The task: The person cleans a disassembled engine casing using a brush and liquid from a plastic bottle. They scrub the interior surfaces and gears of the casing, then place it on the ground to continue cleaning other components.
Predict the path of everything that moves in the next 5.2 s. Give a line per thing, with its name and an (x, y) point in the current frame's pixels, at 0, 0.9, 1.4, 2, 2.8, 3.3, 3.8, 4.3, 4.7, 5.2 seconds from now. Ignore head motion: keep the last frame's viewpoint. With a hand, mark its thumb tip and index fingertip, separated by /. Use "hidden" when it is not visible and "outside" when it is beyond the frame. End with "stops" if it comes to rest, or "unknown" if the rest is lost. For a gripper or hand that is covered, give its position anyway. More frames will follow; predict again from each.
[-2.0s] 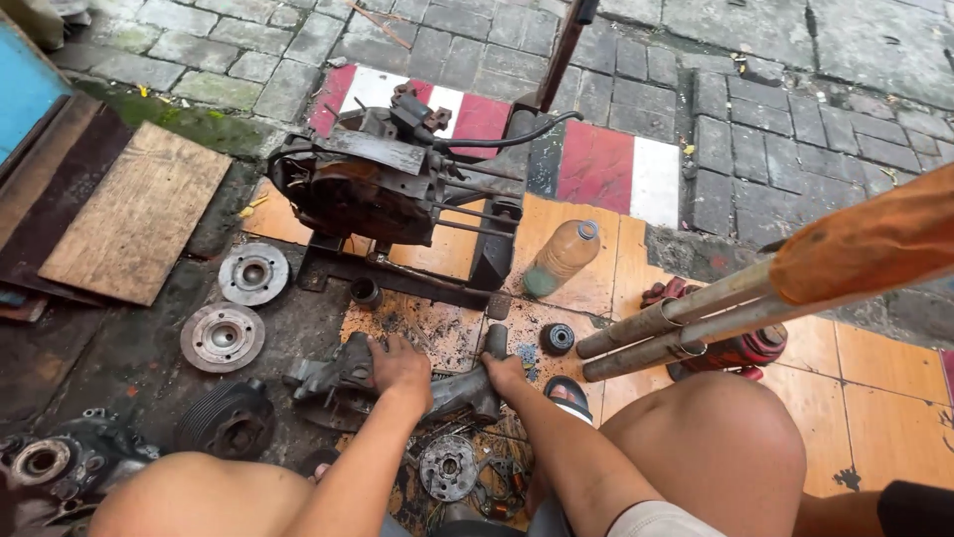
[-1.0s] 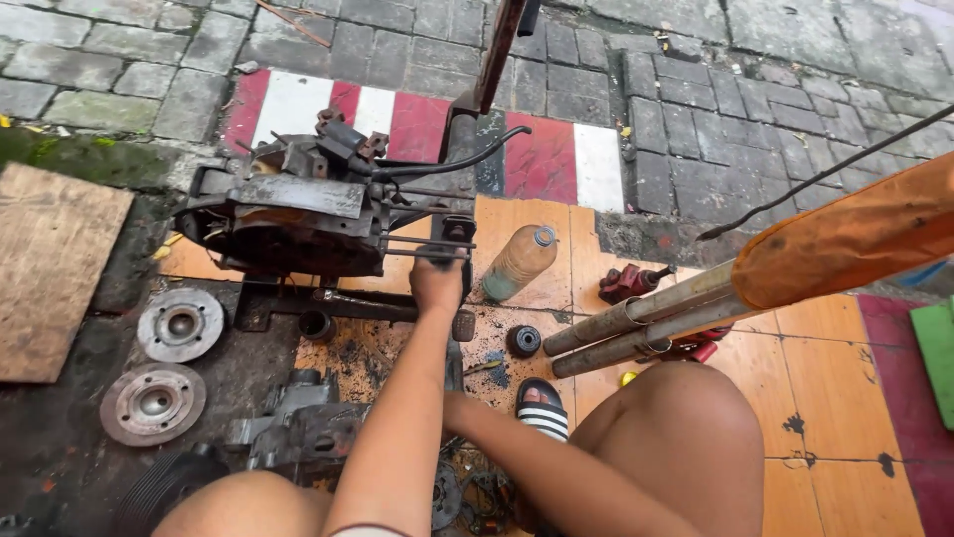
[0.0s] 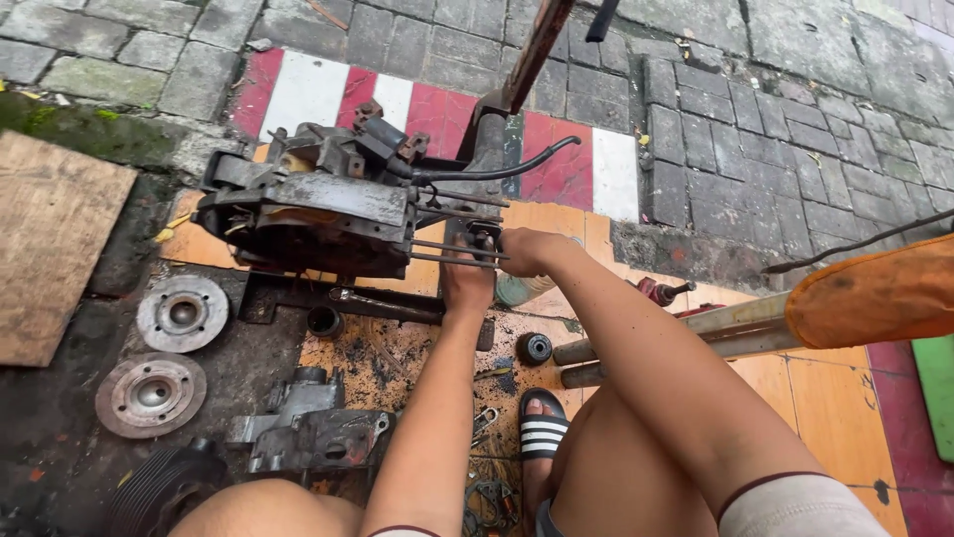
crankcase half with gear and long studs: (316, 224) (316, 224) (338, 258) (340, 267) (360, 276) (370, 265) (373, 267) (374, 269) (382, 267) (371, 271)
left hand: (487, 246)/(478, 250) (342, 275)/(320, 294) (360, 298)/(336, 321) (370, 302)/(353, 323) (305, 317)/(338, 307) (264, 262)/(265, 264) (250, 262)/(263, 270) (254, 266)/(255, 269) (257, 260)/(263, 266) (246, 278)/(283, 284)
right hand: (506, 257)/(514, 265) (487, 243)/(499, 265) (491, 255)/(507, 270) (469, 267)/(489, 273) (485, 288)/(497, 273) (466, 291)/(486, 263) (462, 301)/(484, 276) (470, 302)/(483, 287) (480, 305)/(491, 291) (481, 294)/(490, 287)

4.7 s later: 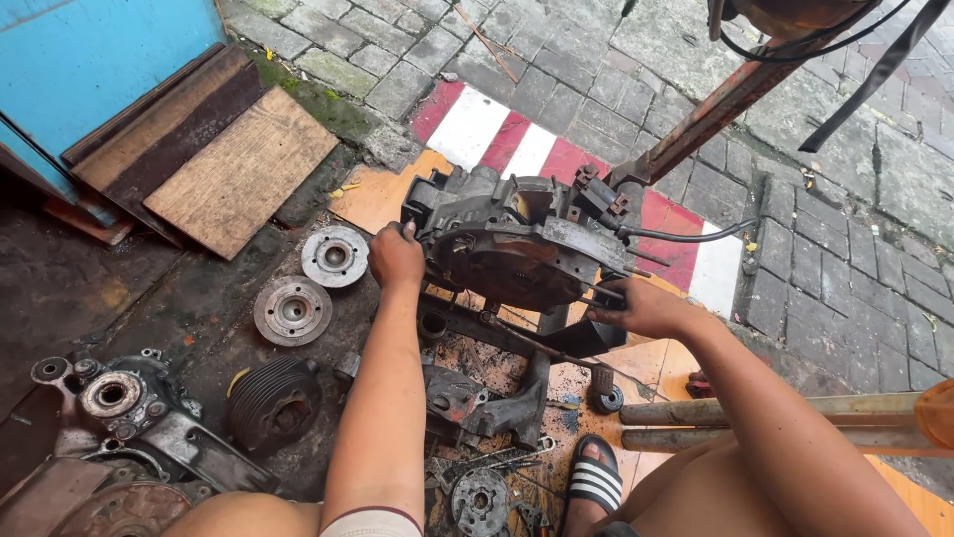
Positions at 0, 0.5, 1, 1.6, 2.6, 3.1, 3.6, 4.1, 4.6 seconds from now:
crankcase half with gear and long studs: (519, 261) (501, 258) (499, 251) (483, 241) (477, 235) (477, 233) (479, 238) stops
left hand: (407, 230)/(406, 238) (416, 236)/(425, 254) (431, 242)/(418, 256) (434, 249)/(427, 239) (437, 270)/(424, 285) (384, 330)/(358, 343) (393, 362)/(368, 368) (391, 367)/(367, 373) (396, 342)/(375, 336)
right hand: (593, 318)/(599, 311) (593, 309)/(598, 307) (596, 303)/(606, 303) (592, 303)/(602, 298) (590, 307)/(600, 293) (587, 305)/(595, 290) (619, 291)/(618, 291) stops

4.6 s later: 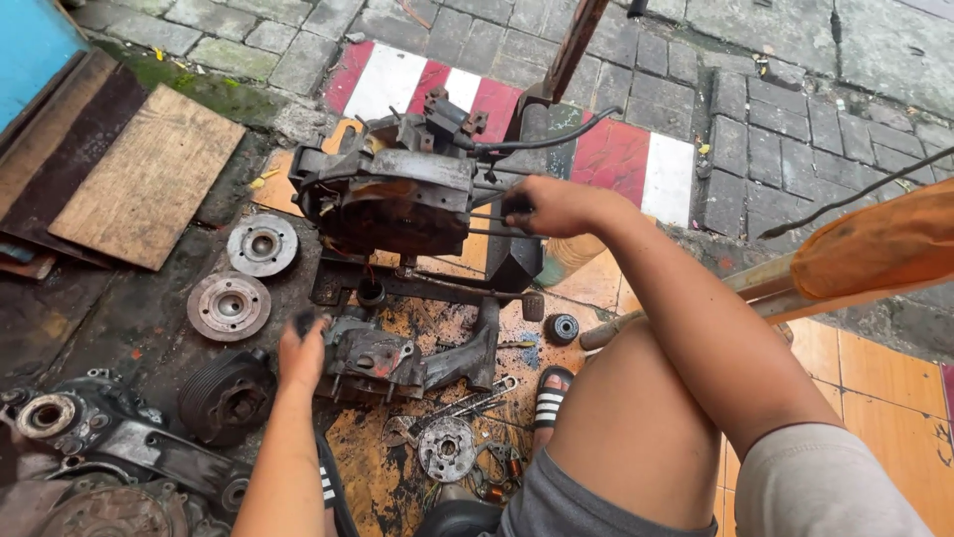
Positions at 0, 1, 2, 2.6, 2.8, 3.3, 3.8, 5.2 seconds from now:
crankcase half with gear and long studs: (396, 204) (414, 202) (352, 357) (343, 377) (359, 387) (363, 366) (371, 355) (350, 341)
left hand: (327, 318)/(312, 316) (387, 200)/(342, 184) (246, 292)/(270, 321) (312, 365)/(294, 377) (320, 390)/(304, 396) (327, 385)/(319, 382) (266, 422)/(273, 428) (261, 277)/(254, 323)
right hand: (512, 219)/(511, 221) (455, 220)/(487, 221) (424, 439)/(416, 409) (389, 361)/(376, 275) (398, 376)/(380, 279) (394, 269)/(399, 262) (413, 209)/(378, 226) (417, 218)/(473, 209)

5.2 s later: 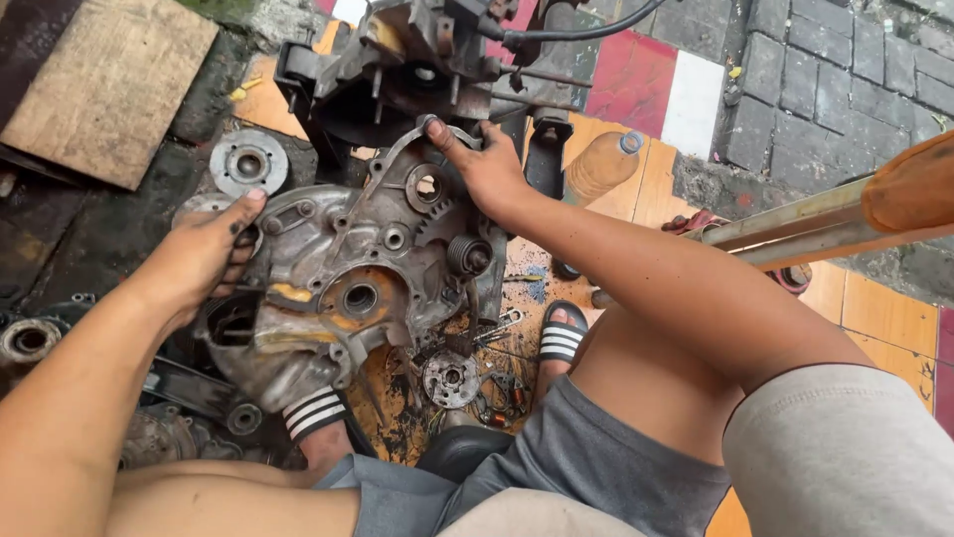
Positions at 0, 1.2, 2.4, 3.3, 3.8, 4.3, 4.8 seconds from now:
crankcase half with gear and long studs: (355, 268) (387, 304) (389, 303) (390, 304) (398, 296) (398, 281) (396, 277)
yellow-handled wire brush: (523, 277) (523, 277) hidden (523, 267) (538, 277) (557, 257) (531, 245)
left hand: (253, 193)/(248, 245) (337, 224)/(307, 248) (326, 224)/(312, 257) (327, 231)/(315, 263) (341, 223)/(329, 258) (340, 205)/(324, 240) (342, 200)/(319, 235)
right hand: (433, 131)/(489, 130) (495, 220)/(497, 224) (517, 300)/(517, 290) (536, 283)/(536, 272) (549, 296)/(565, 299) (632, 246)/(634, 269) (586, 253)/(589, 235)

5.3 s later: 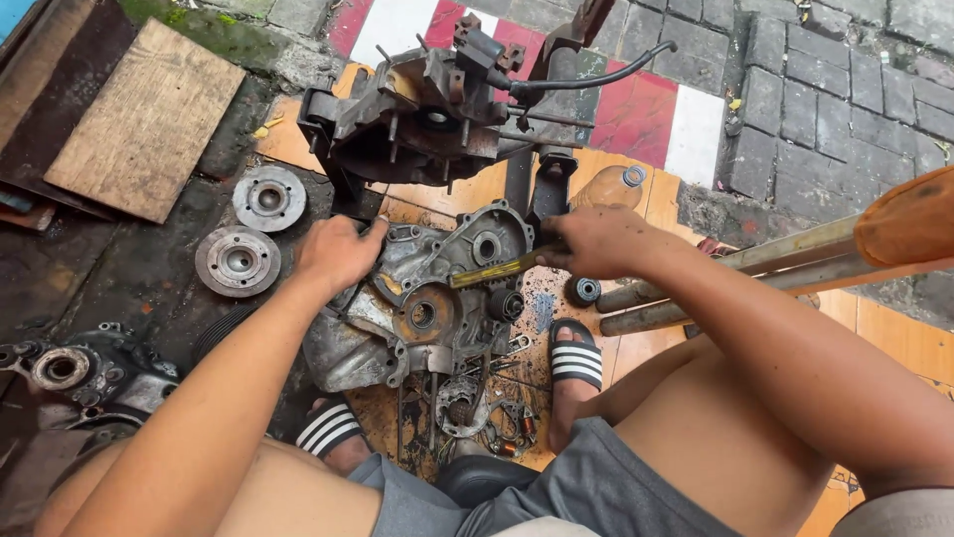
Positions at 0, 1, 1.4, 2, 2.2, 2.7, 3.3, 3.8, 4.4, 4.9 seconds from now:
crankcase half with gear and long studs: (417, 298) (426, 299) (436, 297) stops
yellow-handled wire brush: (499, 270) (485, 262) (474, 292) (470, 313) (489, 325) (564, 257) (521, 280) stops
left hand: (385, 222)/(356, 249) (392, 218)/(378, 239) (415, 219)/(403, 237) (413, 234)/(409, 237) (422, 230)/(412, 239) (449, 235)/(406, 252) (432, 233)/(390, 248) stops
right hand: (547, 259)/(554, 242) (530, 272)/(536, 260) (517, 286)/(516, 274) (520, 345)/(511, 320) (536, 335)/(532, 331) (594, 255)/(609, 259) (555, 305)/(548, 297) (553, 292)/(555, 295) (564, 283)/(558, 287) (554, 284)/(556, 284)

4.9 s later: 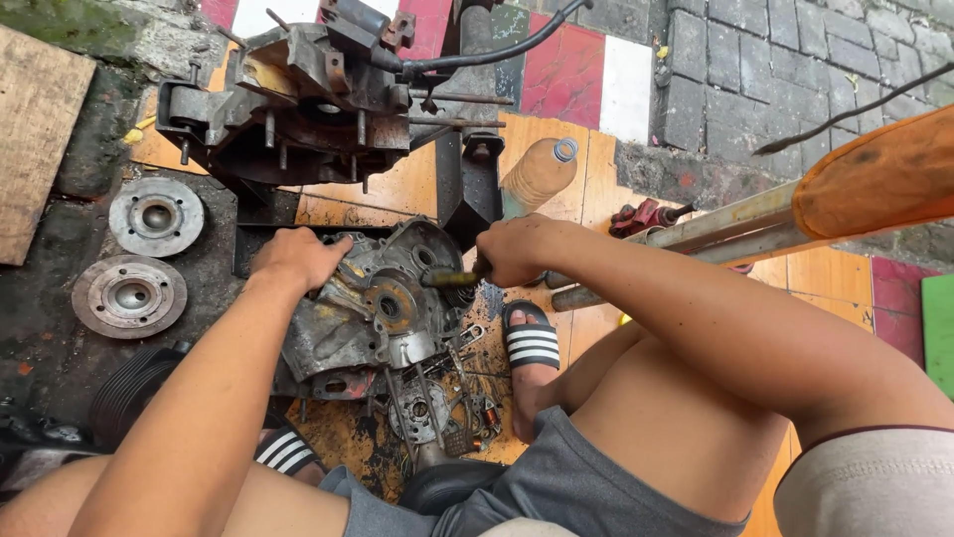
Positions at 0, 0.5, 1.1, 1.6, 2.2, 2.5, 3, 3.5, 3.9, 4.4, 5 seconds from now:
grey engine casing with tubular arm: hidden hidden (257, 365) (257, 365) (257, 365) (348, 382) (359, 360) (353, 361) (310, 386) (134, 441) outside
crankcase half with gear and long studs: (379, 306) (376, 307) (401, 356) (433, 384) (482, 367) (494, 358) (518, 335) (521, 319) (495, 320) (489, 315) (331, 354)
yellow-handled wire brush: (455, 277) (504, 246) (408, 233) (351, 263) (387, 232) (412, 232) (443, 241) (481, 239) (470, 233) (444, 230) (277, 285)
left hand: (350, 238)/(310, 263) (339, 233)/(311, 276) (360, 302)/(329, 326) (382, 318)/(382, 319) (416, 276)/(394, 283) (371, 415)/(363, 326) (355, 382)/(371, 324) (333, 391)/(352, 328) (294, 420)/(309, 366) (139, 476)/(94, 425) (2, 511)/outside
right hand: (494, 281)/(498, 278) (535, 245)/(552, 249) (455, 262)/(472, 258) (369, 362)/(410, 327) (426, 321)/(444, 299) (443, 310)/(455, 298) (497, 299)/(503, 287) (521, 296)/(530, 289) (506, 294)/(518, 287) (481, 296)/(492, 284) (346, 336)/(356, 323)

